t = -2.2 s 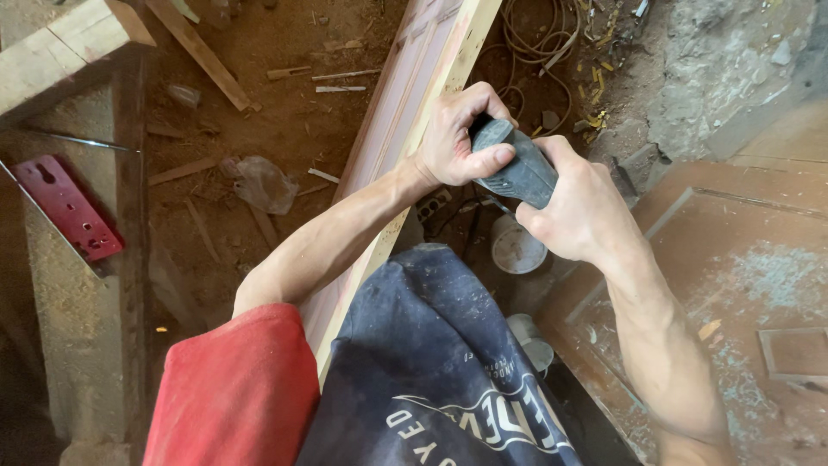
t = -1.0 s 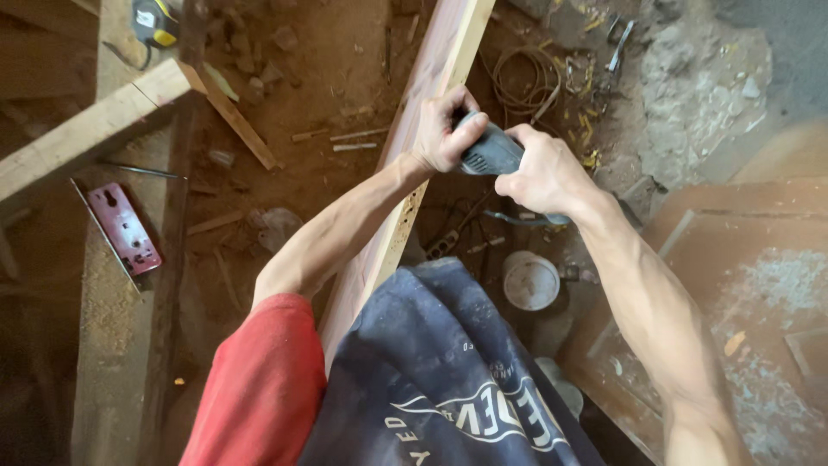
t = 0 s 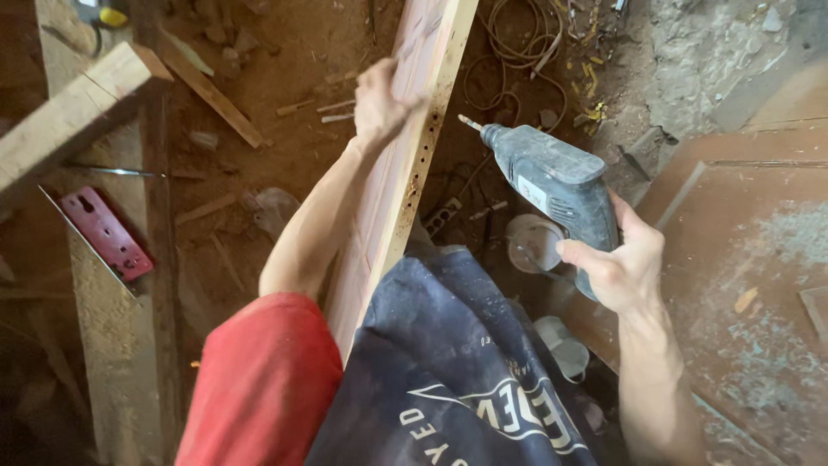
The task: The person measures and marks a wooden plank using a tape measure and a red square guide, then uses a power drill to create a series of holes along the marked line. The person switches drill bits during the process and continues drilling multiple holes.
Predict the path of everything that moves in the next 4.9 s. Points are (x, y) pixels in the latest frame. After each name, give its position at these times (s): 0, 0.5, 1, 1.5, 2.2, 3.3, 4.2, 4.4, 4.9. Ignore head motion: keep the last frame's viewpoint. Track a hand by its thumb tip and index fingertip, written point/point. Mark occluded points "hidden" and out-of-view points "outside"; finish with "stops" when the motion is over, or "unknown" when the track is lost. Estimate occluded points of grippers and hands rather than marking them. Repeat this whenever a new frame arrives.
gray power drill: (554, 181) (550, 189) (528, 206) (526, 195) (501, 155) (504, 162) (506, 163) (505, 165) (506, 173)
long twist drill bit: (468, 122) (457, 141) hidden hidden hidden hidden hidden hidden hidden
left hand: (423, 95)/(380, 63) (387, 216)/(371, 174) (508, 173)/(508, 137) (528, 182)/(527, 156) (488, 121)/(497, 122) (493, 129)/(491, 127) (495, 135)/(490, 127) (495, 139)/(490, 129) (502, 147)/(496, 141)
right hand: (565, 242)/(588, 186) (568, 254)/(583, 197) (539, 253)/(550, 194) (533, 229)/(528, 194) (518, 192)/(516, 134) (518, 199)/(515, 144) (517, 197)/(515, 138) (515, 198)/(515, 140) (511, 199)/(513, 147)

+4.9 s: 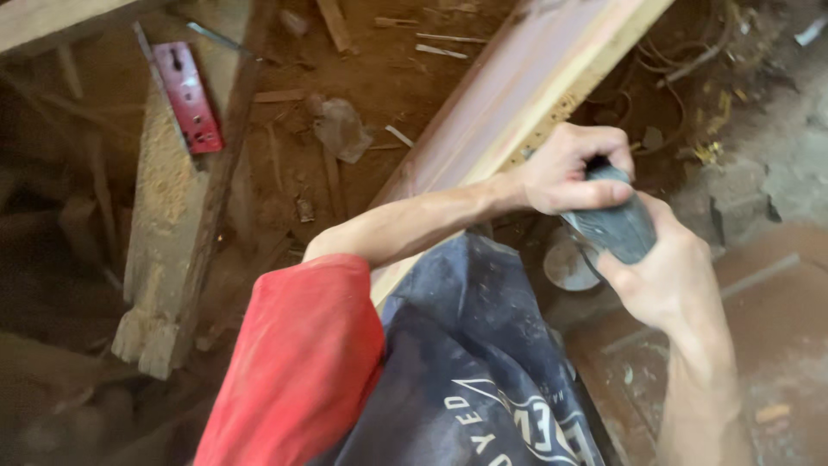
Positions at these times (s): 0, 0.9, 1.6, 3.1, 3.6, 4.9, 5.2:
gray power drill: (611, 217) (578, 204) (630, 269) (585, 314) (592, 309) (631, 312) (630, 310)
long twist drill bit: hidden hidden (749, 146) (695, 205) (722, 239) (793, 186) (787, 190)
left hand: (623, 193)/(615, 180) (583, 158)/(579, 162) (663, 133)/(661, 147) (674, 276)/(659, 277) (664, 316)/(653, 295) (743, 297)/(714, 282) (727, 282)/(714, 267)
right hand: (603, 247)/(628, 191) (576, 245)/(599, 180) (587, 327)/(679, 310) (530, 322)/(590, 325) (548, 336)/(607, 318) (628, 328)/(614, 300) (575, 335)/(640, 319)

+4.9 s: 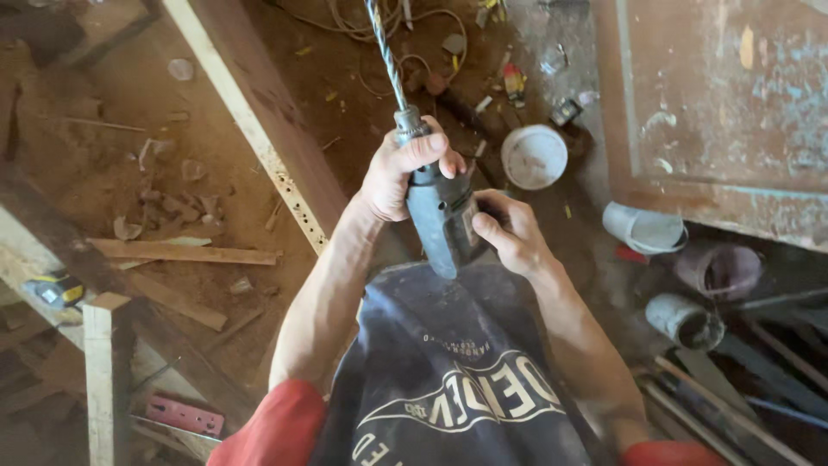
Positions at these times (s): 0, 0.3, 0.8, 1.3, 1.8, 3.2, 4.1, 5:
gray power drill: (442, 214) (441, 213) (436, 214) (441, 210) (437, 226) (468, 198) (571, 127) (497, 163)
long twist drill bit: (386, 52) (389, 56) (375, 72) (364, 75) (374, 79) (473, 42) hidden hidden
left hand: (438, 139)/(436, 144) (438, 136)/(433, 134) (435, 127)/(423, 145) (428, 123)/(424, 139) (437, 144)/(423, 157) (494, 198)/(470, 143) (601, 45)/(605, 76) (507, 161)/(495, 154)
right hand: (475, 217)/(465, 205) (453, 262)/(474, 203) (439, 246)/(452, 206) (441, 258)/(449, 231) (441, 264)/(445, 229) (447, 262)/(470, 204) (537, 291)/(552, 259) (531, 175)/(531, 169)

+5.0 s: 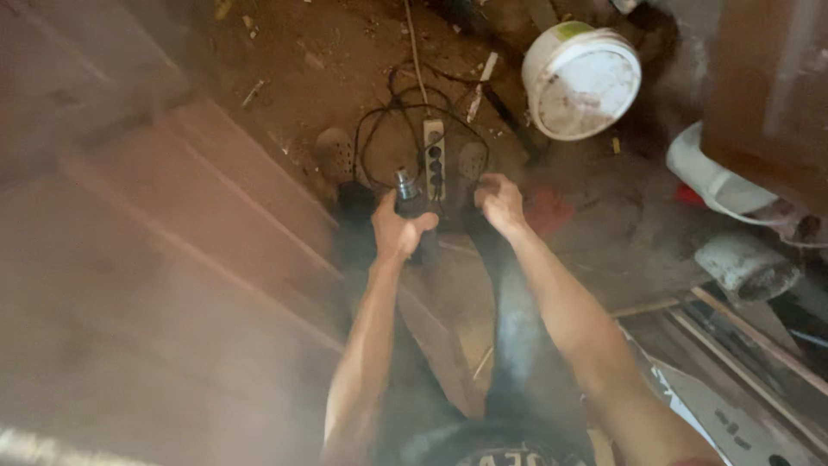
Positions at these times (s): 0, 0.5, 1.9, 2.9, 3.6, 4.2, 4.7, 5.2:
gray power drill: (414, 217) (415, 196) outside outside outside outside outside outside
left hand: (431, 217)/(412, 194) (432, 194)/(414, 189) outside outside outside outside outside outside
right hand: (481, 192)/(481, 177) (451, 121)/(459, 122) outside outside outside outside outside outside

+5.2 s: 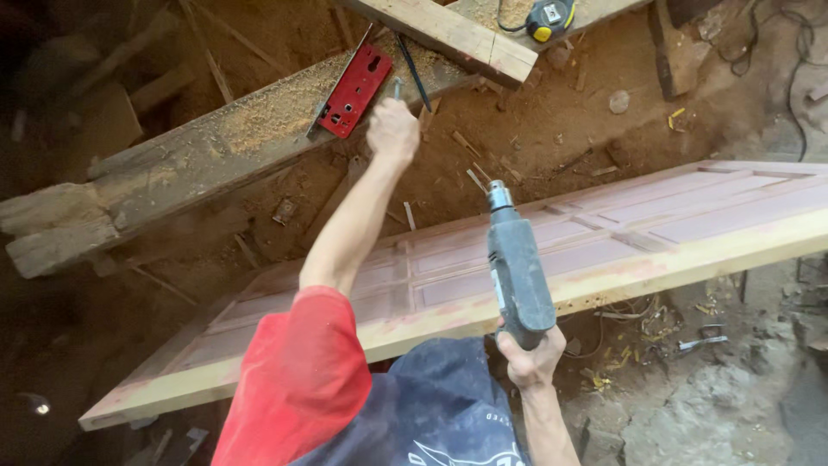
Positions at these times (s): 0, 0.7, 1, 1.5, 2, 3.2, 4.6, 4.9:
gray power drill: (517, 272) (514, 274) (558, 339) (584, 419) (596, 440) (379, 305) (544, 429) (542, 427)
Forstner drill bit: (397, 91) (406, 84) (406, 84) (406, 84) (406, 84) (359, 97) (659, 442) (653, 437)
left hand: (398, 101)/(389, 110) (405, 98)/(376, 100) (616, 286)/(604, 268) (673, 415)/(653, 411) outside/(703, 396) (362, 256)/(378, 251) (584, 456)/(581, 429) (573, 444)/(581, 421)
right hand: (504, 332)/(513, 309) (505, 335)/(514, 311) (536, 369)/(573, 355) (543, 408)/(588, 420) (567, 407)/(593, 402) (354, 111)/(367, 118) (650, 455)/(656, 442) (645, 449)/(649, 437)

